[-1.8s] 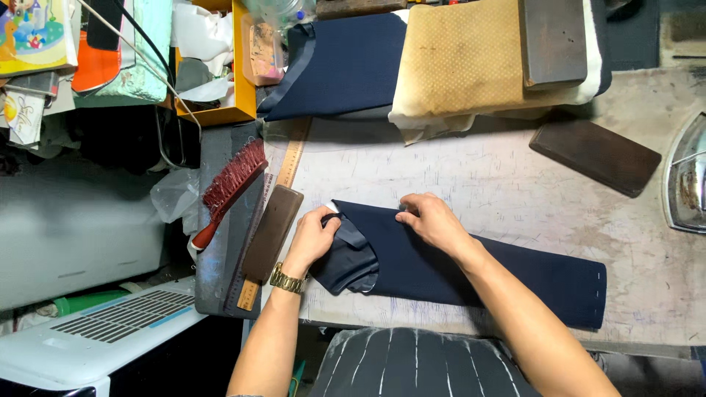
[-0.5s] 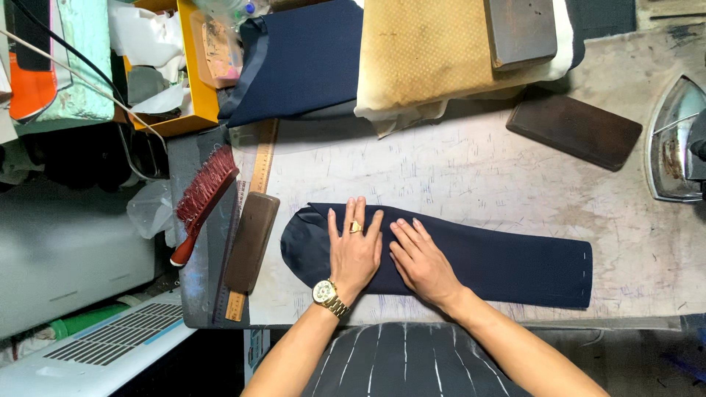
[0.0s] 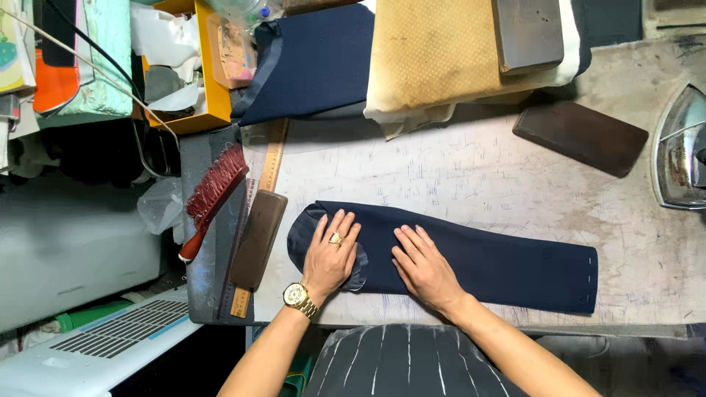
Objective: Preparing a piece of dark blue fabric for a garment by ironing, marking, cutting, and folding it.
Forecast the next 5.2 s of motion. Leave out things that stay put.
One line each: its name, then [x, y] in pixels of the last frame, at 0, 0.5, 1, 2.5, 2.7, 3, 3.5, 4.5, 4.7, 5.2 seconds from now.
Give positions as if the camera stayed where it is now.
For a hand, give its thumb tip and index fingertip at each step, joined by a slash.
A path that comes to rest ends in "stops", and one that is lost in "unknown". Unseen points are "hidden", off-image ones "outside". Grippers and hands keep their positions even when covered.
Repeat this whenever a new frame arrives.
small brown fabric dauber: hidden hidden hidden hidden hidden [570, 95] [411, 211] [410, 216] [456, 230] [467, 233]
left hand: [352, 240]/[356, 222] [324, 210]/[316, 212] [428, 253]/[432, 230] outside outside [567, 106]/[559, 99] [407, 217]/[413, 208] [406, 218]/[410, 217] [448, 232]/[453, 228] [459, 235]/[467, 232]
right hand: [394, 258]/[393, 247] [392, 253]/[391, 240] [431, 257]/[432, 240] unknown

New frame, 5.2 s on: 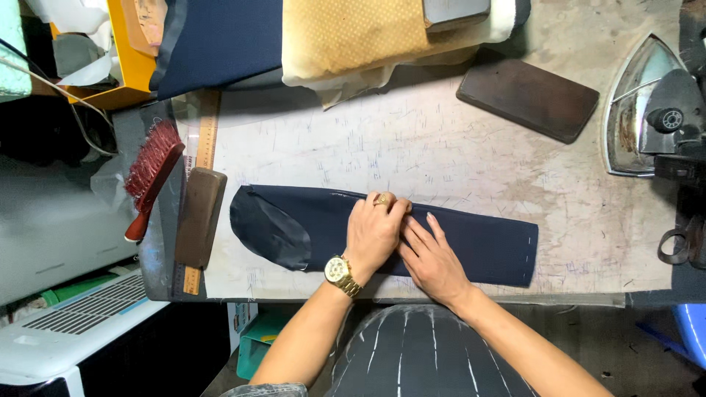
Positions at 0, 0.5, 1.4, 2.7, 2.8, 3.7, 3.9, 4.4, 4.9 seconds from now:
small brown fabric dauber: [407, 206] [434, 211] [431, 208] hidden hidden [348, 190] [449, 209] [490, 219] outside
left hand: [399, 209]/[407, 206] [428, 216]/[434, 212] [422, 212]/[427, 206] [522, 234]/[527, 224] [509, 229]/[513, 221] [344, 193]/[346, 189] [441, 212]/[446, 211] [480, 225]/[484, 220] outside
right hand: [399, 253]/[396, 240] [427, 259]/[428, 247] [458, 274]/[465, 257] [459, 278]/[459, 259] [461, 277]/[460, 259] [458, 275]/[465, 265] [459, 274]/[467, 266] [465, 283]/[464, 262] [471, 279]/[474, 269]

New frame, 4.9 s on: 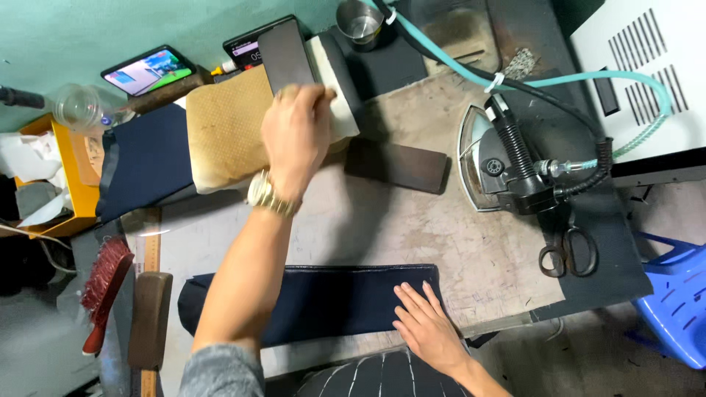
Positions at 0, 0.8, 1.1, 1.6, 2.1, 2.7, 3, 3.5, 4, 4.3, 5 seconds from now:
dark blue fabric sleeve: [312, 303] [312, 303] [312, 303] [293, 301] [309, 301] [311, 301] [311, 301] [309, 299] stops
wide dark brown pressing block: [397, 165] [397, 165] [384, 156] [397, 145] stops
left hand: [325, 97]/[323, 103] outside outside [409, 308]/[411, 295] [433, 299]/[422, 275] [434, 297]/[423, 273] [435, 298]/[422, 274] [433, 301]/[422, 277] [421, 303]/[415, 276] [420, 303]/[415, 276] [399, 294]/[391, 275]
right hand: [394, 323]/[396, 313] [427, 243]/[424, 238] [401, 179]/[402, 158] [441, 270]/[439, 268] [436, 288]/[433, 284] [433, 295]/[424, 285] [436, 296]/[424, 282] [433, 297]/[419, 286] [429, 298]/[415, 281] [427, 299]/[414, 282] [407, 300]/[399, 288]

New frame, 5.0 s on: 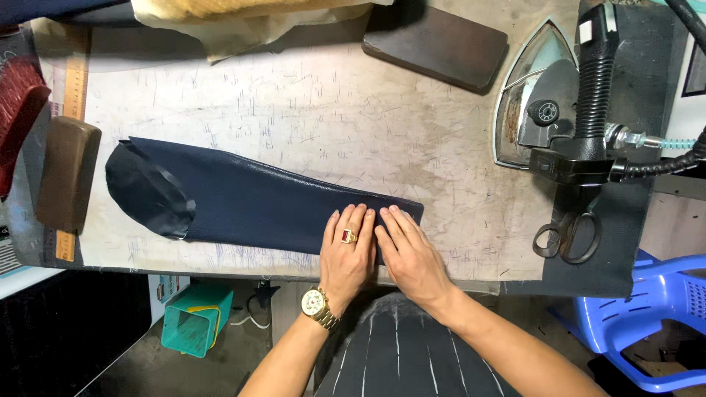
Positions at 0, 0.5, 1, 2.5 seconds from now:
left hand: [374, 233]/[373, 210] [365, 225]/[368, 206] [362, 222]/[366, 201] [358, 216]/[361, 198]
right hand: [382, 242]/[378, 227] [373, 234]/[370, 221] [373, 230]/[369, 219] [368, 225]/[366, 216]

